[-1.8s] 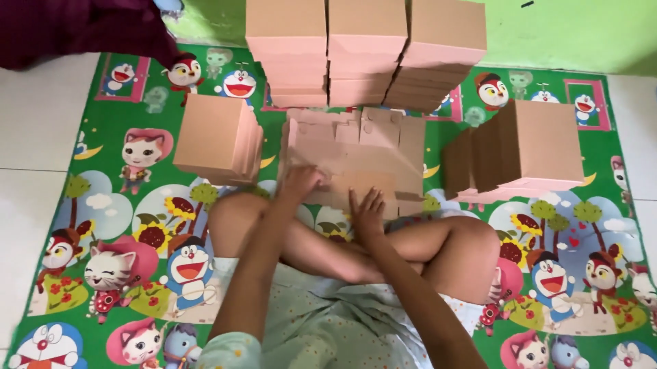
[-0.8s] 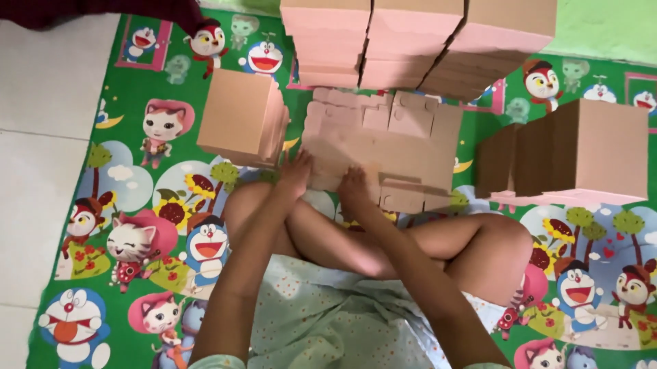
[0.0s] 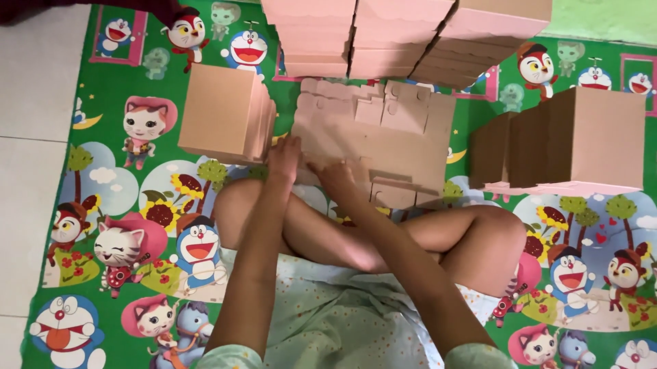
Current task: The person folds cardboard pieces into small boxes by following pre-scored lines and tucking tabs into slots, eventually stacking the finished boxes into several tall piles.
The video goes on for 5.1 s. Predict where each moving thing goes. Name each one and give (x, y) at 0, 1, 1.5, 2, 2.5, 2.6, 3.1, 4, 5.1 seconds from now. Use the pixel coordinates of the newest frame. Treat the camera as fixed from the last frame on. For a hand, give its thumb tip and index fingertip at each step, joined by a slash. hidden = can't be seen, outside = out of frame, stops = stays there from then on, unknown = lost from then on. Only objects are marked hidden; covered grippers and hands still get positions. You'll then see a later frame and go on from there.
brown cardboard box blank: (370, 149) (371, 149) (365, 174) (369, 157) (376, 145) (375, 146) (378, 139) (375, 141) (374, 144)
left hand: (297, 145)/(297, 147) (311, 158)/(299, 149) (396, 146)/(402, 126) (388, 178)/(388, 161) (385, 161)/(389, 147) (384, 162)/(390, 148) (380, 155)/(388, 146) (365, 161)/(371, 138) (369, 161)/(366, 136)
right hand: (327, 180)/(308, 164) (369, 176)/(350, 173) (425, 176)/(433, 139) (433, 164)/(435, 148) (415, 157)/(423, 133) (405, 156)/(416, 130) (382, 154)/(390, 127) (384, 166)/(392, 127) (381, 165)/(389, 124)

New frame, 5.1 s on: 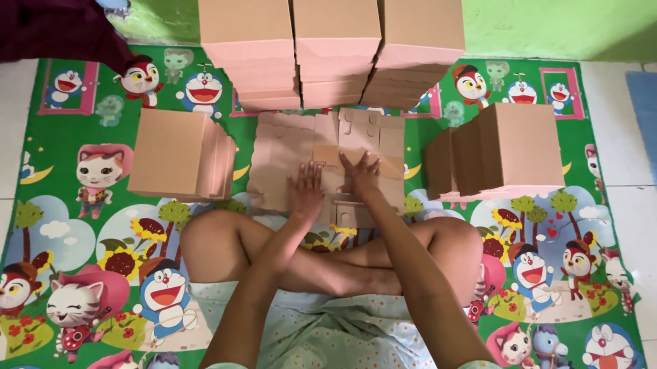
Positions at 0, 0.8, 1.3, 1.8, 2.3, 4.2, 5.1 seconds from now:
brown cardboard box blank: (328, 172) (327, 178) (330, 186) (332, 190) (336, 185) (350, 200) (369, 190)
left hand: (325, 190)/(320, 166) (324, 184)/(319, 175) (284, 170)/(281, 141) (287, 192)/(280, 161) (302, 207)/(287, 165) (302, 190)/(296, 182) (355, 222)/(346, 206)
right hand: (338, 192)/(340, 152) (343, 198)/(328, 156) (348, 205)/(325, 161) (348, 194)/(327, 157) (332, 192)/(333, 157) (321, 203)/(319, 177) (391, 248)/(397, 255)

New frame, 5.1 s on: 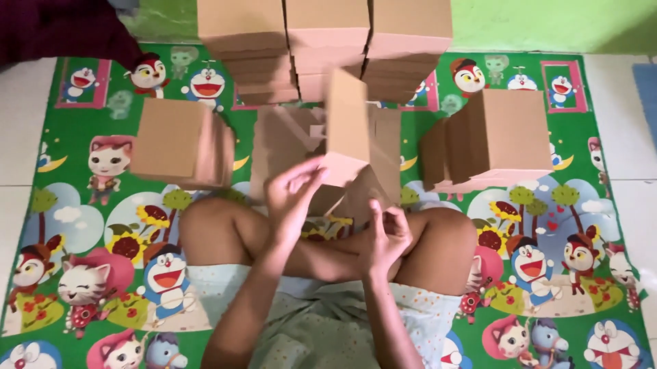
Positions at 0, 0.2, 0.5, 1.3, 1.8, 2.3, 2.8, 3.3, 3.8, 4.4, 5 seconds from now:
brown cardboard box blank: (347, 149) (305, 175) (307, 197) (317, 185) (358, 124) (331, 155) (327, 149) (316, 149) (319, 152) (314, 160) (320, 162)
left hand: (332, 174)/(325, 161) (331, 216)/(325, 206) (346, 231)/(340, 220) (355, 233)/(341, 227) (341, 221)/(346, 220) (335, 226)/(339, 217) (330, 194)/(325, 203) (337, 201)/(339, 199) (343, 206)/(337, 200) (353, 205)/(352, 206) (349, 177)/(348, 175)
right hand: (370, 205)/(375, 211) (341, 212)/(344, 208) (353, 224)/(353, 219) (348, 231)/(347, 233) (423, 211)/(418, 198) (363, 206)/(369, 206) (367, 202)/(369, 199) (345, 202)/(346, 199) (340, 208)/(343, 207) (349, 214)/(349, 211) (350, 224)/(357, 220)

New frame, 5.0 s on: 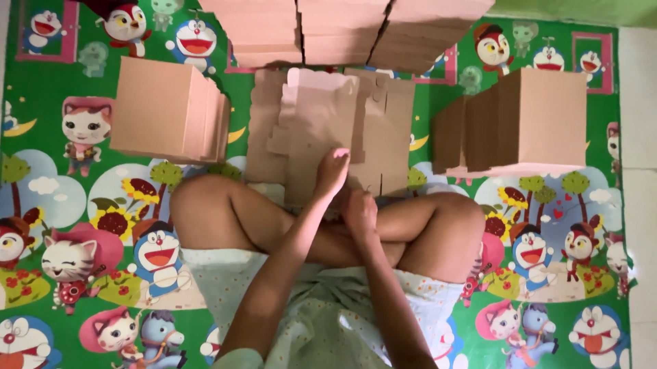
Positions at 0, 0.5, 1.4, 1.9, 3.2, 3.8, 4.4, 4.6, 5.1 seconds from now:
brown cardboard box blank: (320, 135) (322, 144) (300, 154) (302, 154) (339, 136) (333, 147) (329, 145) (318, 138) (312, 164)
left hand: (353, 154)/(351, 152) (343, 145)/(345, 143) (340, 170)/(335, 159) (341, 181)/(337, 181) (314, 188)/(315, 170) (331, 189)/(332, 170) (336, 183)/(342, 172) (305, 137)/(315, 119) (295, 146)/(304, 135)
right hand: (349, 202)/(356, 198) (360, 182)/(362, 183) (347, 171)/(346, 167) (346, 171)/(344, 160) (363, 151)/(383, 122) (337, 149)/(335, 148) (351, 161)/(349, 152) (340, 159)/(341, 154) (347, 172)/(352, 170)

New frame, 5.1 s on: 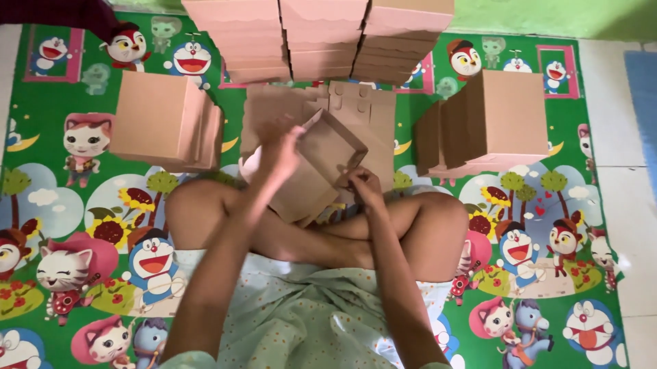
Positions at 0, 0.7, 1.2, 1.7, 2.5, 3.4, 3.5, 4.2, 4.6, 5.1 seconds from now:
brown cardboard box blank: (311, 167) (299, 157) (300, 161) (297, 159) (302, 157) (303, 151) (305, 152) (309, 147) (331, 158) (330, 159)
left hand: (295, 147)/(303, 137) (324, 174)/(317, 171) (329, 168)/(331, 163) (328, 164)/(330, 157) (332, 176)/(336, 178) (286, 209)/(290, 205) (288, 211)/(290, 205) (306, 199)/(302, 192) (329, 204)/(324, 199) (328, 218)/(331, 199)
right hand: (345, 173)/(349, 172) (346, 170)/(347, 173) (337, 168)/(336, 169) (334, 172)/(336, 169) (359, 147)/(361, 159) (306, 209)/(313, 209) (313, 205)/(316, 205) (320, 198)/(324, 204) (323, 212)/(327, 211) (328, 215)/(331, 214)

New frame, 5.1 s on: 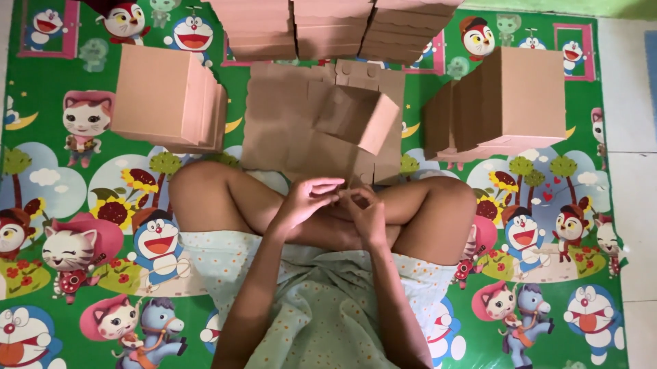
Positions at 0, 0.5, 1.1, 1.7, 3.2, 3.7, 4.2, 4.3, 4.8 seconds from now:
brown cardboard box blank: (341, 138) (340, 140) (342, 142) (335, 142) (325, 137) (335, 159) (327, 161) (319, 160) (318, 171)
left hand: (339, 198)/(342, 179) (340, 198)/(342, 179) (339, 195)/(340, 177) (347, 197)/(350, 181) (326, 195)/(324, 195) (344, 187)/(340, 178) (338, 190)/(331, 184) (339, 191)/(332, 186) (344, 201)/(337, 194)
right hand: (338, 195)/(342, 194) (339, 196)/(343, 191) (347, 197)/(348, 192) (348, 198)/(356, 193) (381, 158)/(394, 141) (352, 210)/(368, 188) (367, 192)/(367, 188) (363, 193)/(365, 190) (345, 198)/(345, 195)

